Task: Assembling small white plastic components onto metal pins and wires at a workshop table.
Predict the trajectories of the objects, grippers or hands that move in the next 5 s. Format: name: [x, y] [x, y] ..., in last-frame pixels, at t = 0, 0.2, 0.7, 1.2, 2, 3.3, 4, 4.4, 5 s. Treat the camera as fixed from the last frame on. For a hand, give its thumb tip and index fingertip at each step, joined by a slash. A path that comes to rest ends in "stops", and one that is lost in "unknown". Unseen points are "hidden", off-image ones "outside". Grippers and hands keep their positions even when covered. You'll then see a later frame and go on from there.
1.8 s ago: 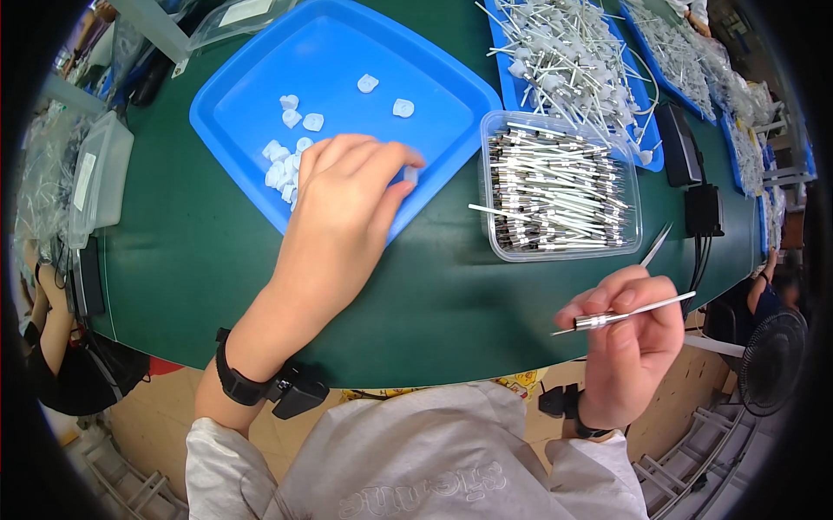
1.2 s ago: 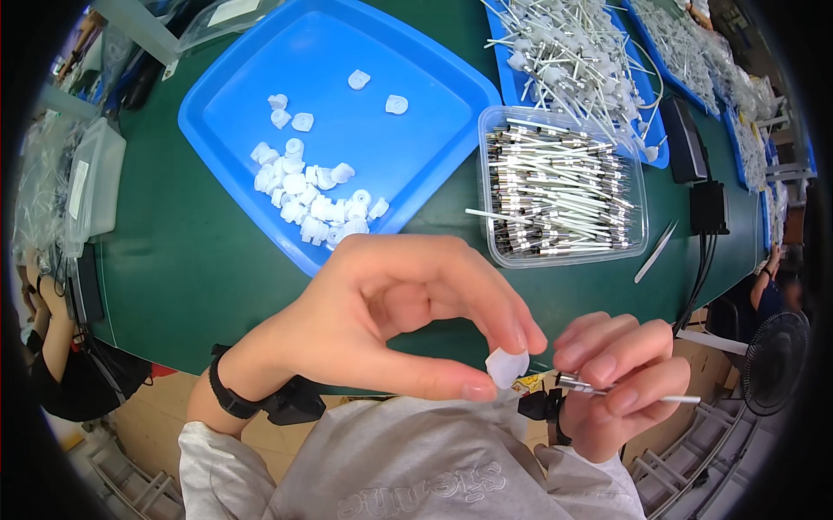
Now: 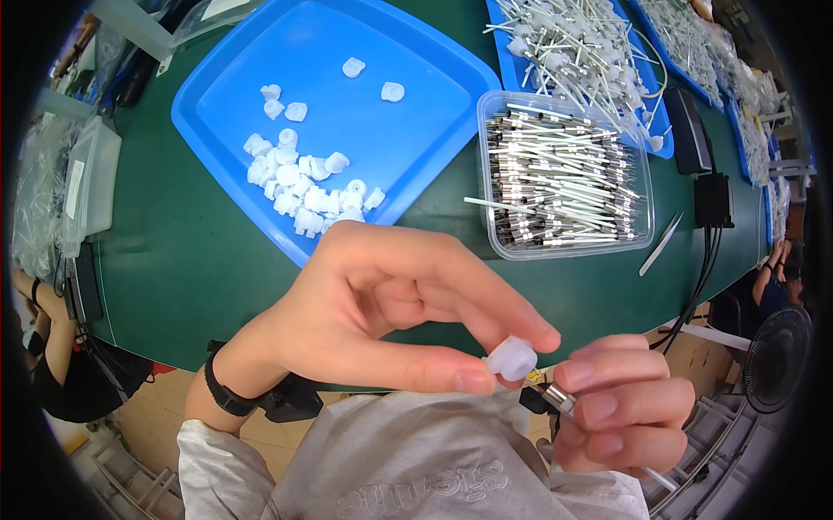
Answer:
metal pin with white wire: [597, 428] [596, 431] [598, 423] [595, 420] [594, 426] [591, 414] [581, 426] [580, 422] [590, 415]
left hand: [472, 391]/[512, 320] [474, 395]/[511, 327] [478, 386]/[515, 324] [477, 381]/[514, 324] [476, 389]/[517, 332] [472, 387]/[516, 323] [479, 388]/[518, 322] [482, 385]/[518, 317] [488, 374]/[522, 318]
right hand: [547, 411]/[597, 439] [549, 413]/[593, 439] [539, 417]/[592, 431] [542, 410]/[597, 426] [549, 417]/[594, 429] [557, 406]/[589, 424] [546, 418]/[575, 436] [542, 419]/[576, 430] [549, 411]/[592, 422]

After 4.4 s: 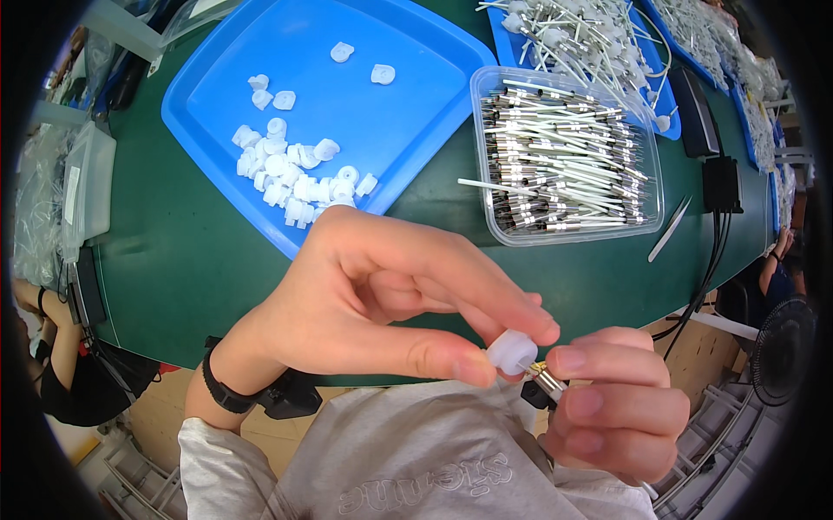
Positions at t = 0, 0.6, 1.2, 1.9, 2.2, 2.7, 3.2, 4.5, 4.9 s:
metal pin with white wire: [588, 424] [599, 417] [599, 411] [588, 423] [582, 418] [586, 399] [603, 338] [554, 272] [555, 278]
small white plastic cap: [512, 352] [515, 354] [514, 355] [514, 353] [512, 355] [511, 345] [516, 335] [510, 319] [508, 332]
left hand: [480, 385]/[520, 309] [487, 373]/[524, 310] [483, 382]/[522, 313] [490, 384]/[519, 316] [491, 387]/[506, 326] [491, 378]/[508, 314] [497, 366]/[514, 288] [469, 322]/[480, 301] [465, 327]/[488, 309]
right hand: [547, 420]/[584, 433] [554, 412]/[601, 424] [549, 405]/[597, 421] [527, 420]/[581, 430] [527, 410]/[577, 423] [539, 384]/[573, 395] [550, 347]/[596, 321] [555, 294]/[539, 265] [560, 301]/[539, 275]

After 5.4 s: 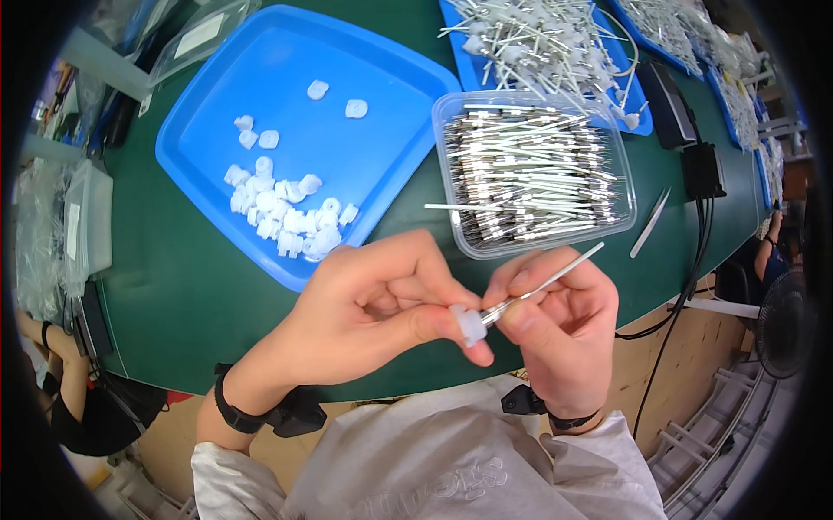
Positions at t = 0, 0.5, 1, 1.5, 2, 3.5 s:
metal pin with white wire: [538, 287] [672, 187] hidden hidden hidden hidden
small white plastic cap: [469, 325] [602, 179] hidden hidden hidden hidden
metal pin with white wire: hidden hidden hidden [624, 166] [624, 313] [594, 404]
small white plastic cap: hidden hidden hidden [348, 183] [477, 323] [476, 351]
left hand: [456, 320]/[453, 311] [380, 212]/[370, 179] [318, 184]/[319, 166] [362, 185]/[372, 161] [450, 336]/[486, 278] [459, 390]/[468, 334]
right hand: [516, 310]/[515, 280] [639, 196]/[646, 170] [614, 188]/[611, 163] [657, 207]/[651, 185] [611, 334]/[629, 285] [530, 392]/[614, 408]

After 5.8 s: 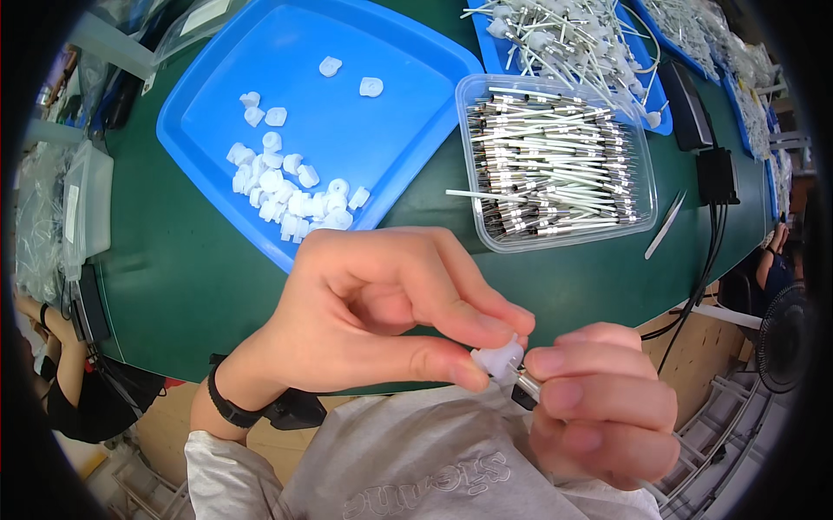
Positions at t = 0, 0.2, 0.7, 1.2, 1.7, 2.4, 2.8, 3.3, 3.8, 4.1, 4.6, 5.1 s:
metal pin with white wire: [573, 419] [575, 416] [586, 408] [587, 389] [611, 309] [569, 298] [566, 300] [565, 293] [555, 293] [551, 292] [590, 324] [592, 348]
small white plastic cap: [498, 360] [500, 357] [500, 360] [498, 347] [529, 324] [514, 356] [516, 360] [515, 350] [518, 356] [519, 357] [511, 360] [501, 356]
left hand: [482, 385]/[466, 338] [490, 375]/[471, 343] [487, 384]/[478, 344] [484, 374]/[472, 330] [489, 371]/[508, 288] [471, 375]/[485, 324] [471, 394]/[491, 328] [470, 368]/[488, 318] [467, 370]/[485, 330] [461, 377]/[485, 334] [487, 371]/[497, 326] [487, 360]/[492, 318]
right hand: [538, 410]/[577, 426] [538, 401]/[575, 414] [523, 381]/[576, 408] [522, 366]/[578, 382] [559, 333]/[610, 295] [562, 328]/[560, 282] [559, 327]/[555, 282] [558, 321]/[557, 278] [561, 322]/[547, 275] [558, 318]/[539, 277] [527, 359]/[580, 315] [508, 369]/[578, 341]

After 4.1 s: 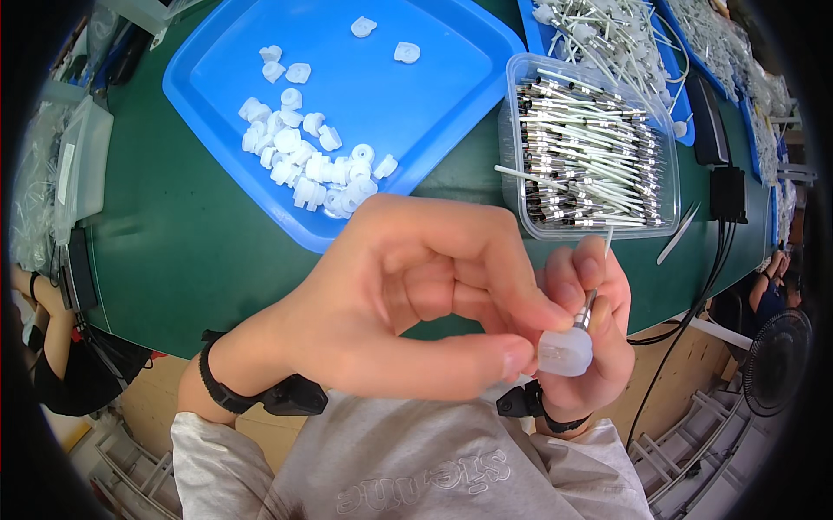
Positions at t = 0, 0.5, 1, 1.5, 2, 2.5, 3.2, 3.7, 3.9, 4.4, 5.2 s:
blue plastic tray: [333, 78] [333, 78] [333, 78] [333, 78] [333, 78] [333, 78] [333, 78] [333, 78] [326, 56] [245, 76] [681, 424]
metal pin with white wire: [595, 285] [630, 321] [632, 345] [717, 276] hidden hidden hidden hidden hidden hidden hidden
small white plastic cap: [564, 351] [552, 353] [544, 349] [668, 252] hidden hidden hidden hidden hidden hidden hidden
left hand: [504, 371]/[539, 324] [528, 364]/[544, 317] [534, 353]/[541, 308] [471, 172]/[481, 158] [349, 136]/[352, 107] [321, 123]/[338, 103] [361, 124]/[360, 106] [389, 172]/[405, 141] [354, 171]/[380, 145] [219, 250]/[231, 228] [422, 449]/[456, 452]
right hand: [601, 313]/[582, 268] [564, 353]/[621, 311] [544, 363]/[621, 337] [692, 264]/[704, 255] [680, 208]/[689, 174] [599, 230]/[602, 201] [665, 241]/[689, 194] [612, 369]/[624, 358] [610, 387]/[618, 380] [589, 388]/[592, 381] [585, 457]/[616, 387]

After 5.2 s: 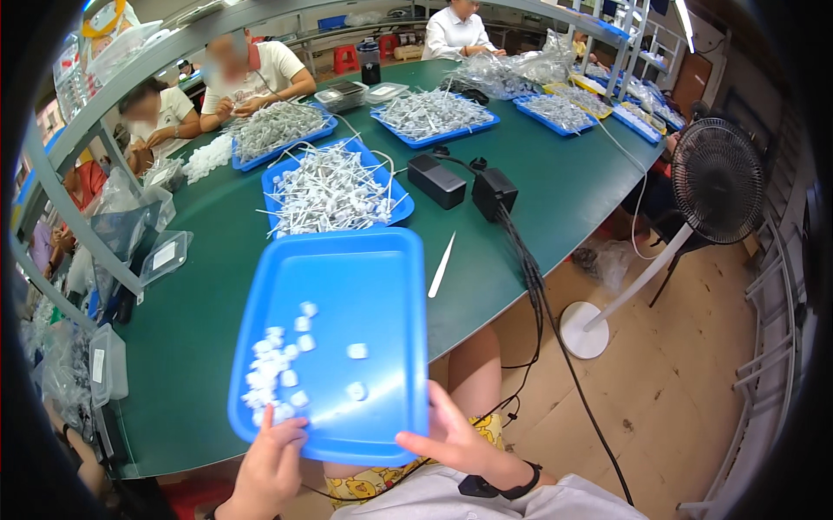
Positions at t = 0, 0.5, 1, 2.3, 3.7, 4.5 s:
blue plastic tray: [335, 346] [413, 317] [460, 288] [476, 239] stops
left hand: [286, 450]/[301, 447] [355, 415]/[369, 401] [381, 390]/[362, 350] [375, 410]/[385, 369] [372, 398]/[386, 344] [368, 397]/[382, 347]
right hand: [403, 433]/[401, 379] [472, 408]/[477, 366] [510, 385]/[515, 352] [496, 324]/[518, 299] [507, 307]/[522, 293] [503, 315]/[519, 296]

